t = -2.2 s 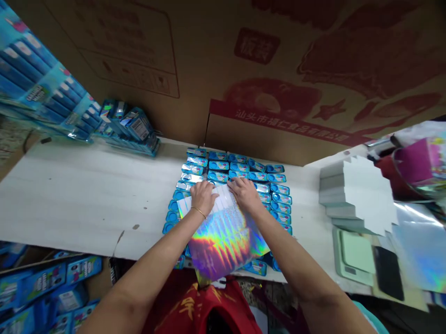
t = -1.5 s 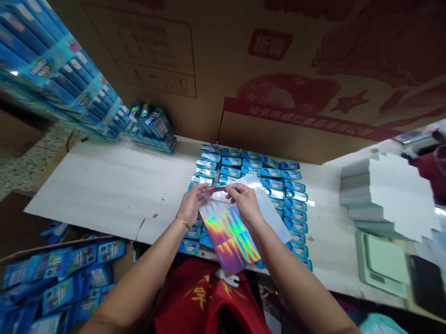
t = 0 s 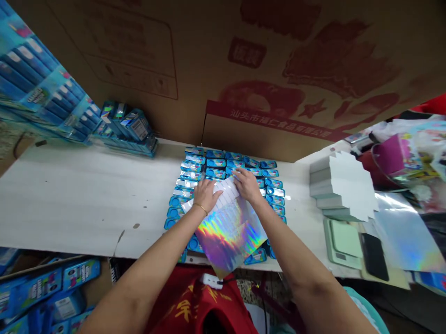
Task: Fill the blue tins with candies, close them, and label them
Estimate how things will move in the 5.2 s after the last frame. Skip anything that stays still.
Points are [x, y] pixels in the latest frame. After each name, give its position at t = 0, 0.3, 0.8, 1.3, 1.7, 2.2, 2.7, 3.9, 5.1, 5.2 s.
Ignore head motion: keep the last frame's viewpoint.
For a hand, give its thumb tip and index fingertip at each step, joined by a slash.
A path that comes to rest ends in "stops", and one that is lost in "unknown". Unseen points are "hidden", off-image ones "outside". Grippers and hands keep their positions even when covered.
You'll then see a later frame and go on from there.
holographic sticker sheet: [226, 225] [232, 229] [244, 224] [243, 223] [248, 226] [249, 227] [245, 227] [241, 222] [244, 229] [245, 229]
holographic label strip: hidden hidden hidden hidden hidden hidden [229, 204] [175, 202] [185, 191] [185, 191]
left hand: [220, 192]/[216, 184] [224, 190]/[223, 189] [237, 187]/[236, 187] [243, 183]/[242, 187] [247, 185]/[245, 189] [244, 187]/[244, 189] [220, 214]/[219, 197] [169, 201]/[168, 195] [245, 185]/[245, 183] [246, 184]/[245, 183]
right hand: [237, 179]/[232, 172] [240, 182]/[235, 175] [254, 178]/[247, 174] [252, 186]/[244, 179] [263, 190]/[255, 183] [273, 197]/[267, 196] [235, 201]/[236, 205] [183, 201]/[186, 203] [251, 183]/[245, 179] [253, 186]/[247, 181]

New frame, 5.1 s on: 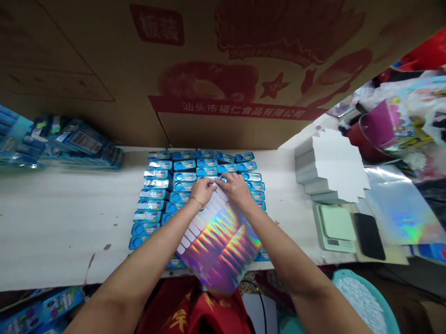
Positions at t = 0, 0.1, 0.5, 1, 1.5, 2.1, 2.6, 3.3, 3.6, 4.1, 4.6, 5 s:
holographic sticker sheet: [218, 237] [219, 236] [221, 236] [223, 238] [227, 241] [226, 236] [226, 237] [229, 239] [230, 238] [232, 238] [233, 240] [224, 239]
holographic label strip: hidden hidden hidden hidden hidden hidden hidden hidden hidden hidden [244, 194] [268, 181]
left hand: [216, 187]/[217, 184] [217, 186]/[217, 185] [218, 186]/[219, 186] [221, 186]/[222, 186] [225, 190]/[226, 191] [224, 188]/[225, 189] [228, 188]/[228, 189] [230, 190]/[229, 190] [229, 189]/[228, 189] [232, 191]/[231, 191] [236, 195]/[237, 195] [226, 192]/[226, 193]
right hand: [222, 185]/[215, 180] [224, 187]/[218, 182] [225, 186]/[217, 180] [227, 188]/[220, 183] [232, 187]/[232, 186] [233, 190]/[226, 185] [236, 192]/[226, 185] [241, 195]/[231, 189] [241, 192]/[234, 186] [240, 193]/[233, 192] [254, 201]/[248, 200] [276, 179]/[272, 180]

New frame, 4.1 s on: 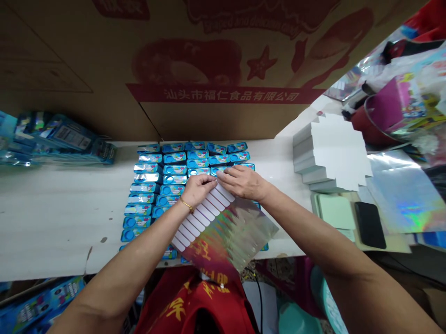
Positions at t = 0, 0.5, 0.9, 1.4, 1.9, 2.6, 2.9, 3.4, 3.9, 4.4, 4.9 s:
holographic sticker sheet: [222, 229] [223, 231] [216, 230] [213, 233] [197, 244] [197, 244] [197, 244] [197, 244] [205, 240] [218, 251] [201, 272]
holographic label strip: hidden [230, 185] [254, 170] [211, 187] [143, 220] [129, 214] [131, 225] [135, 223] hidden hidden hidden
left hand: [218, 182]/[218, 183] [223, 186]/[225, 187] [214, 184]/[215, 185] [215, 212]/[204, 180] [125, 222]/[135, 223] [111, 216]/[119, 217] [115, 226]/[122, 228] [126, 226]/[129, 220] [142, 247]/[146, 229] [164, 245]/[150, 225] [131, 288]/[120, 263]
right hand: [226, 183]/[221, 183] [240, 191]/[234, 190] [262, 167]/[257, 169] [216, 186]/[220, 189] [145, 224]/[152, 225] [129, 217]/[135, 219] [135, 226]/[140, 228] [139, 228]/[139, 222] [225, 213]/[230, 200] [242, 211]/[242, 188] [229, 219]/[223, 206]

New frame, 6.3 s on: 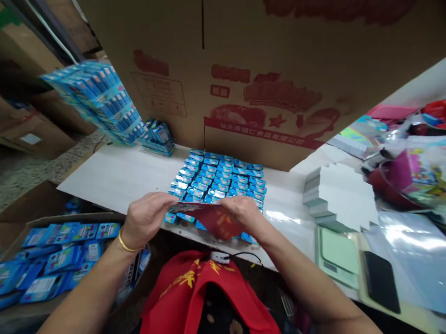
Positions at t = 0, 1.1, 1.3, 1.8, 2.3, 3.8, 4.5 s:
holographic sticker sheet: [213, 216] [227, 213] [226, 213] [225, 211] [225, 211] [219, 208] [212, 208]
holographic label strip: hidden hidden [198, 198] [182, 191] [167, 195] [172, 198] [172, 198]
holographic label strip: hidden hidden hidden hidden [196, 205] [199, 199] [164, 205]
left hand: [174, 208]/[180, 203] [201, 193]/[200, 195] [200, 193]/[200, 195] [174, 188]/[181, 190] [162, 193]/[163, 189] [200, 196]/[200, 198] [157, 201]/[159, 198]
right hand: [218, 212]/[215, 210] [200, 200]/[197, 194] [202, 203]/[198, 200] [189, 192]/[189, 194] [173, 196]/[173, 198] [204, 201]/[204, 202] [168, 204]/[169, 208]

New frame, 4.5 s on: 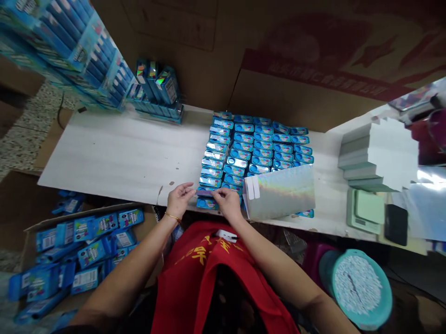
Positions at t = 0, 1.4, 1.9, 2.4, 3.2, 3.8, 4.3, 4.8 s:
row of about six blue tins: [210, 181] [210, 181] [210, 181] [210, 181] [209, 177] [195, 179] [196, 180] [188, 181]
row of about five blue tins: [220, 132] [220, 132] [220, 132] [220, 132] [220, 132] [220, 132] [219, 131] [201, 132]
holographic label strip: [250, 189] [253, 183] [230, 201] [202, 205] hidden hidden hidden hidden
left hand: [197, 190]/[194, 184] [249, 176]/[249, 178] [221, 201]/[220, 192] [193, 202]/[192, 195] [217, 196]/[214, 180] [205, 190]/[206, 179] [218, 163]/[219, 150] [200, 163]/[202, 152]
right hand: [214, 191]/[213, 196] [272, 185]/[268, 183] [239, 198]/[238, 202] [210, 203]/[209, 207] [210, 167]/[215, 153] [183, 158]/[196, 143] [208, 128]/[215, 115] [185, 128]/[195, 117]

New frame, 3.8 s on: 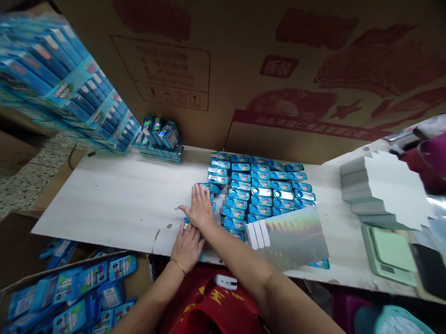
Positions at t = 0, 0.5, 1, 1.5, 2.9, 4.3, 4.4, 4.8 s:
row of about six blue tins: [195, 223] [196, 224] [187, 226] [183, 225] [181, 215] stops
row of about five blue tins: [218, 171] [218, 171] [201, 172] [194, 170] stops
holographic label strip: hidden hidden hidden hidden [247, 171] [243, 157] stops
left hand: [205, 238]/[206, 224] [218, 206]/[219, 192] [200, 206]/[202, 194] [205, 252]/[209, 233] [242, 172]/[236, 167] [265, 210]/[261, 205] [267, 216]/[265, 217] [265, 209]/[262, 214]
right hand: [182, 204]/[196, 186] [207, 171]/[214, 158] [186, 172]/[195, 160] [262, 192]/[258, 183] [255, 166]/[252, 167] [278, 190]/[271, 184] [277, 209]/[271, 201] [288, 210]/[282, 211]

